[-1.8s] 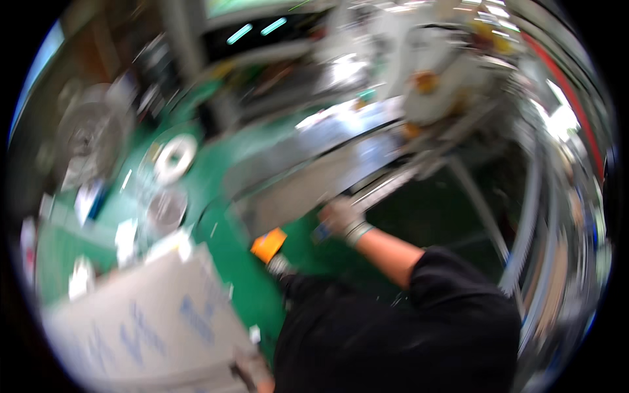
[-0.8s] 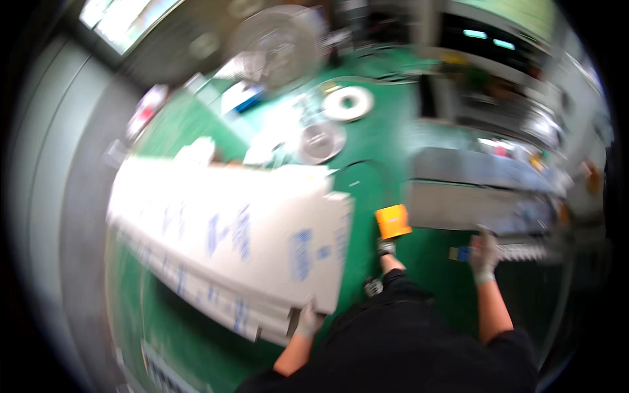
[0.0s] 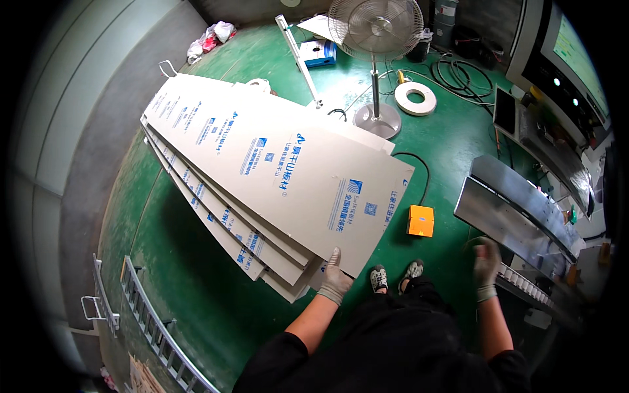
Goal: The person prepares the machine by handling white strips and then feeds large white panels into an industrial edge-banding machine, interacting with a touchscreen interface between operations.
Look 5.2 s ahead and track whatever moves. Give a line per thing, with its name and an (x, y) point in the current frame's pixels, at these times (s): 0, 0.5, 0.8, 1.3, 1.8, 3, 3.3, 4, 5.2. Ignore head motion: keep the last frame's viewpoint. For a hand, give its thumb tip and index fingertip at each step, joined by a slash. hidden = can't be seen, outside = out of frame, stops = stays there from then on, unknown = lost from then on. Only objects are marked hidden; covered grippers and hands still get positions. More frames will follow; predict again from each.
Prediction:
long white panel with blue print: (265, 167) (321, 175) (375, 202) (432, 238) (436, 236) (460, 234) (471, 240) hidden (464, 243)
left hand: (336, 247)/(350, 241) (374, 275)/(389, 268) (323, 246)/(342, 239) (299, 233)/(320, 228) (337, 241)/(329, 224) (458, 229)/(463, 200) (490, 219)/(493, 193) unknown
right hand: (479, 245)/(481, 238) (406, 266)/(397, 265) (478, 288)/(467, 288) (530, 325)/(524, 329) (532, 330)/(527, 332) (535, 318)/(524, 322) (572, 283)/(572, 285) unknown

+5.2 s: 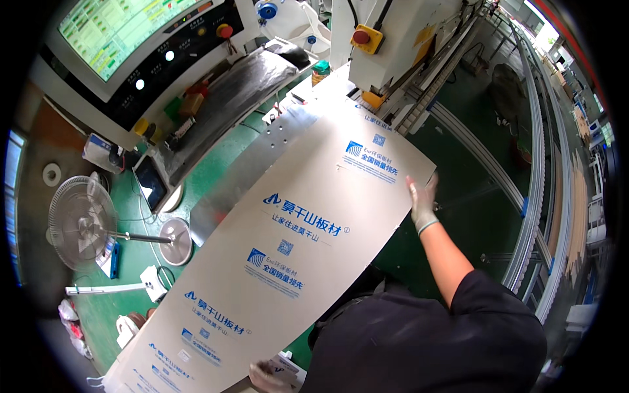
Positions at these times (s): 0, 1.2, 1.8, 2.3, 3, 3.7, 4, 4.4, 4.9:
long white panel with blue print: (270, 255) (288, 254) (245, 299) (227, 315) (238, 307) (215, 323) (199, 335) (201, 339) (188, 347)
left hand: (254, 361)/(259, 356) (237, 361)/(241, 353) (240, 357)/(248, 344) (207, 385)/(210, 374) outside outside/(185, 382) outside/(167, 390) outside/(171, 389) (142, 378)/(131, 371)
right hand: (414, 177)/(427, 168) (415, 142)/(422, 158) (435, 147)/(436, 134) (354, 256)/(342, 251) (300, 318)/(296, 304) (261, 347)/(252, 334) (224, 370)/(218, 359) (222, 372)/(221, 356) (196, 383)/(193, 374)

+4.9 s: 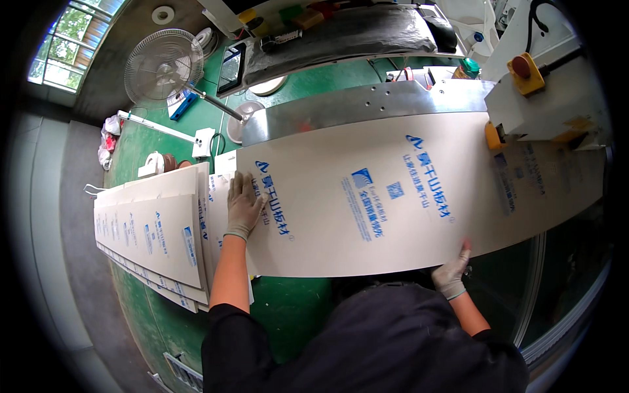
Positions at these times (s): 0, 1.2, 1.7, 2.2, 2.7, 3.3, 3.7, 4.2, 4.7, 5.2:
long white panel with blue print: (413, 192) (451, 190) (444, 206) (498, 191) (482, 180) hidden hidden hidden hidden hidden
long white panel with blue print: (145, 234) (145, 234) (145, 234) (145, 234) (145, 234) (145, 234) (145, 234) (145, 234) (112, 249) (108, 243)
left hand: (266, 196)/(249, 173) (304, 133)/(293, 114) (279, 146)/(271, 126) (281, 138)/(275, 121) (263, 130)/(258, 117) (280, 214)/(278, 193) (189, 273)/(194, 271) (179, 269)/(184, 271) (181, 265)/(187, 267) (183, 274)/(192, 279)
right hand: (472, 238)/(455, 225) (380, 242)/(372, 229) (405, 239)/(400, 222) (457, 232)/(454, 212) (351, 323)/(352, 324) (399, 247)/(398, 247) (343, 222)/(345, 225) (235, 225)/(242, 224) (173, 193)/(172, 182) (179, 210)/(181, 206)

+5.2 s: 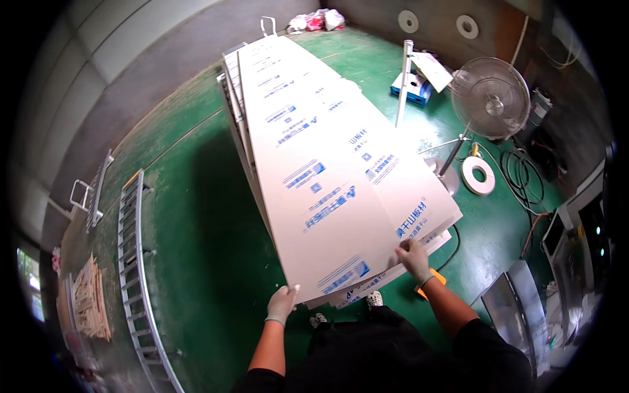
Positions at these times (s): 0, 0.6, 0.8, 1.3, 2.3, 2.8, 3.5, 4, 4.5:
long white panel with blue print: (305, 162) (315, 164) (320, 183) (338, 206) (309, 163) (325, 181) (323, 174) (332, 175) (342, 206)
left hand: (298, 284)/(295, 295) (284, 266)/(294, 272) (309, 302)/(319, 308) (322, 290)/(320, 290) (282, 186)/(288, 177) (282, 186)/(287, 177) (298, 212)/(288, 194) (306, 215)/(294, 195) (312, 207)/(304, 192)
right hand: (398, 248)/(402, 247) (408, 251)/(402, 257) (428, 281)/(423, 281) (450, 353)/(445, 351) (416, 318)/(433, 319) (403, 304)/(421, 307) (414, 385)/(412, 385) (431, 385)/(424, 379) (405, 370)/(404, 368)

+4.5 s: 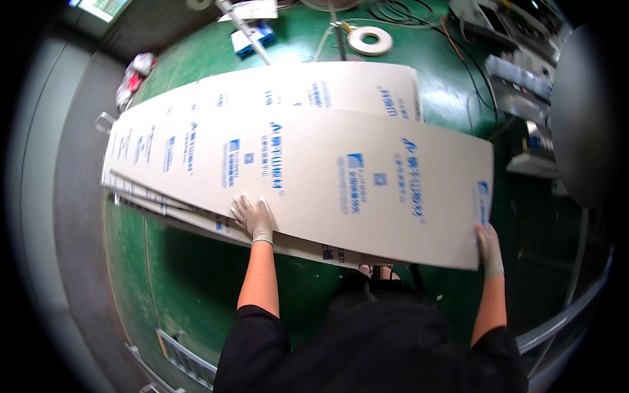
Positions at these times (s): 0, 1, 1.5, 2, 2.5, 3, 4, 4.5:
long white panel with blue print: (285, 172) (388, 168) (386, 154) (408, 162) (414, 156) (475, 163) hidden hidden
left hand: (259, 198)/(241, 196) (264, 196)/(248, 191) (301, 208)/(290, 197) (371, 209)/(362, 193) (347, 196)/(341, 185) (438, 217)/(441, 200) unknown
right hand: (480, 224)/(476, 223) (480, 207)/(477, 217) (434, 291)/(434, 294) (496, 332)/(496, 331) (507, 347)/(505, 354) stops

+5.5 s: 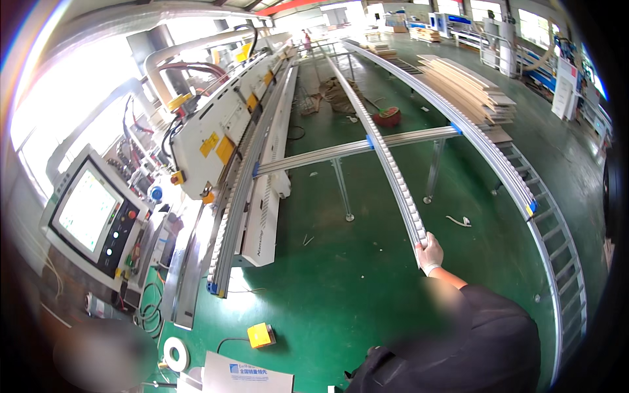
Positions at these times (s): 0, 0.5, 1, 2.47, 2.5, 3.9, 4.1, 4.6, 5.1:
long white panel with blue print: hidden outside outside (210, 363) (210, 365) (217, 364) (213, 361) stops
right hand: (419, 244)/(428, 233) (352, 296)/(351, 290) (271, 373)/(280, 376) (234, 237)/(237, 245) (234, 237)/(237, 246) (226, 228)/(235, 232) (225, 228)/(232, 232) stops

